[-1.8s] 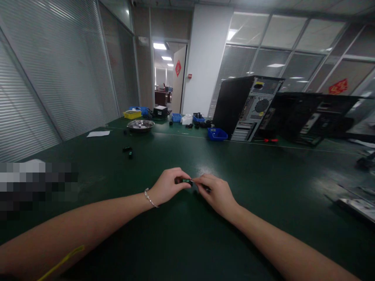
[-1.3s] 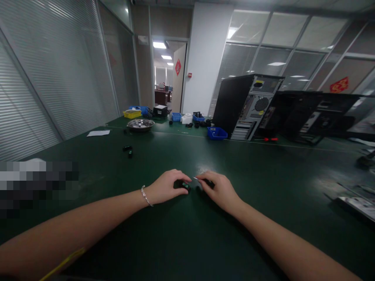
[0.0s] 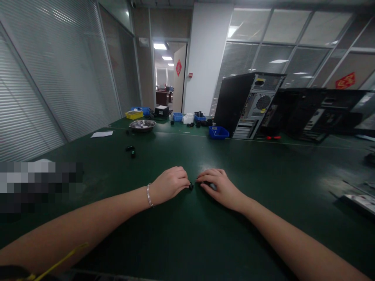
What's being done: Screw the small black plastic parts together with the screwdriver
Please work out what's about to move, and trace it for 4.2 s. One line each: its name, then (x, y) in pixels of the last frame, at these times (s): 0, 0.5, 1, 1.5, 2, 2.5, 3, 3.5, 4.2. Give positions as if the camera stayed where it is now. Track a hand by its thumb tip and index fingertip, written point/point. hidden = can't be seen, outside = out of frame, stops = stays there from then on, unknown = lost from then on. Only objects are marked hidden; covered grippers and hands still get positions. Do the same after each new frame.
small black plastic part: (190, 187) (162, 174) (139, 164) (121, 156) stops
small black plastic part: (133, 154) (133, 154) (133, 154) (151, 161) (170, 169) (180, 185) (186, 183) stops
left hand: (188, 185)/(189, 186) (132, 152)/(131, 154) (131, 149)/(128, 150) (143, 155)/(144, 154) (171, 171)/(176, 172) (181, 187)/(189, 188) unknown
right hand: (203, 185)/(196, 183) (204, 186)/(197, 182) (203, 187)/(196, 182) (209, 183)/(201, 177) (209, 182)/(201, 181) (206, 185)/(198, 182) (206, 186)/(198, 182) (206, 185)/(198, 181) (205, 190)/(195, 187)

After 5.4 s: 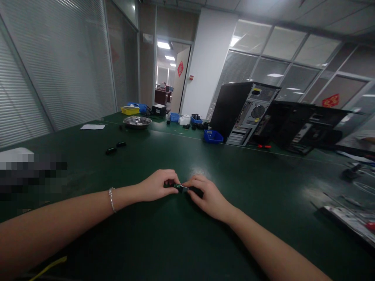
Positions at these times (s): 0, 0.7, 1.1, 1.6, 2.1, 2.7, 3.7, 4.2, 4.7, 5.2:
dark-handled screwdriver: (195, 191) (198, 186) (200, 184) (218, 193) stops
small black plastic part: (176, 187) (175, 187) (174, 188) (176, 189) (175, 189) (176, 190) (176, 192) (176, 193) (171, 176) (105, 134)
left hand: (180, 192)/(179, 187) (179, 194)/(181, 186) (178, 198)/(180, 185) (172, 192)/(181, 184) (176, 200)/(183, 187) (176, 201)/(184, 186) (183, 207)/(187, 187) (182, 206)/(186, 188) (174, 184)/(176, 174) (112, 137)/(107, 134)
right hand: (190, 192)/(182, 188) (194, 188)/(186, 183) (199, 183)/(192, 178) (188, 185)/(182, 186) (188, 192)/(186, 193) (188, 201)/(186, 195) (180, 196)/(180, 190) (178, 197)/(180, 191) (190, 184)/(187, 182) (190, 191)/(184, 192)

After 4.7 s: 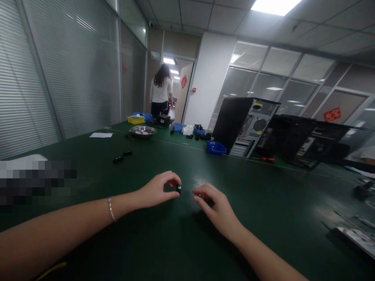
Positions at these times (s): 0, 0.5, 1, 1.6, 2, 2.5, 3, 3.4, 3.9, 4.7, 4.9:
dark-handled screwdriver: (209, 203) (209, 203) (209, 203) (211, 198) (208, 201) (206, 209) (206, 206) (205, 201) (202, 202) (205, 205) (203, 205)
small black plastic part: (118, 159) (118, 159) (118, 159) (146, 162) (182, 203) (182, 203) (184, 200) stops
small black plastic part: (178, 189) (115, 144) (111, 153) stops
left hand: (180, 196)/(182, 186) (120, 147)/(116, 143) (113, 143)/(106, 148) (146, 166)/(147, 161) (186, 212)/(188, 206) (186, 211)/(187, 205) (188, 210)/(188, 204) stops
right hand: (196, 197)/(193, 195) (197, 205)/(191, 206) (201, 203)/(195, 203) (208, 201)/(202, 195) (202, 203)/(193, 194) (200, 211)/(190, 204) (201, 210)/(190, 204) (199, 207)/(190, 200) stops

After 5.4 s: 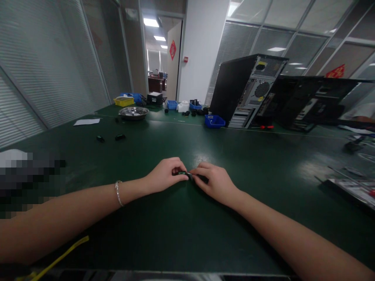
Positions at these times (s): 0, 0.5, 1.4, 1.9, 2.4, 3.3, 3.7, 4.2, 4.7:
dark-handled screwdriver: (200, 178) (201, 176) (203, 174) (209, 170) (210, 171) (203, 182) (202, 181) (203, 177) (201, 182)
left hand: (189, 179)/(187, 176) (188, 174)/(188, 174) (188, 172)/(188, 171) (187, 177)/(184, 173) (168, 170)/(186, 173) (184, 183)/(185, 179) stops
right hand: (195, 177)/(190, 177) (195, 176)/(187, 176) (192, 172)/(187, 173) (199, 169)/(195, 169) (202, 170)/(197, 171) (197, 182)/(187, 181) (196, 181)/(187, 179) (195, 178)/(185, 176) (195, 181)/(185, 179)

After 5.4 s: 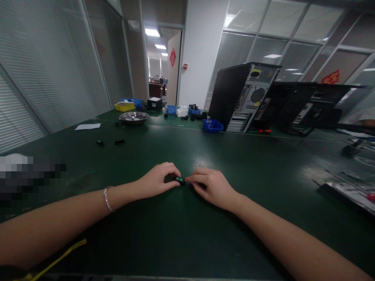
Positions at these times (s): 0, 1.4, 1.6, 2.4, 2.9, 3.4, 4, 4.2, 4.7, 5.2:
dark-handled screwdriver: (200, 185) (205, 180) (206, 179) (217, 181) stops
left hand: (180, 185)/(181, 180) (171, 184)/(168, 182) (174, 176)/(174, 175) (187, 174)/(184, 165) (189, 189)/(187, 180) (184, 190)/(182, 178) (183, 188)/(184, 180) (183, 189)/(184, 181) (180, 188)/(184, 178) (180, 191)/(187, 187)
right hand: (194, 184)/(185, 182) (198, 177)/(191, 177) (197, 177)/(189, 176) (185, 180)/(184, 172) (193, 165)/(194, 156) (188, 179)/(185, 171) (182, 187)/(181, 180) (181, 186)/(181, 180) (180, 185)/(180, 179) (182, 189)/(180, 177)

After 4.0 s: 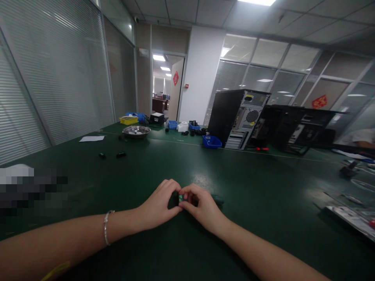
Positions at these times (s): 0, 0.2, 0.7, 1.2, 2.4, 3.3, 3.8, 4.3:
dark-handled screwdriver: (215, 201) (215, 201) (215, 201) (215, 201) (207, 193) (225, 194) (218, 181) (206, 193)
small black plastic part: (176, 199) (176, 199) (178, 198) (180, 201) (163, 180) (124, 158) stops
small black plastic part: (121, 155) (121, 155) (121, 155) (121, 155) (121, 155) (116, 153) (121, 144) (182, 205)
left hand: (181, 207)/(183, 198) (182, 208)/(183, 199) (179, 207)/(183, 196) (178, 210)/(186, 206) (168, 183)/(169, 181) (118, 157)/(121, 149) (123, 147)/(123, 142) (181, 212)/(187, 205)
right hand: (180, 205)/(180, 198) (180, 205)/(180, 198) (179, 204)/(179, 197) (180, 207)/(179, 194) (201, 192)/(195, 188) (219, 168)/(221, 170) (208, 177)/(208, 179) (198, 192)/(188, 187)

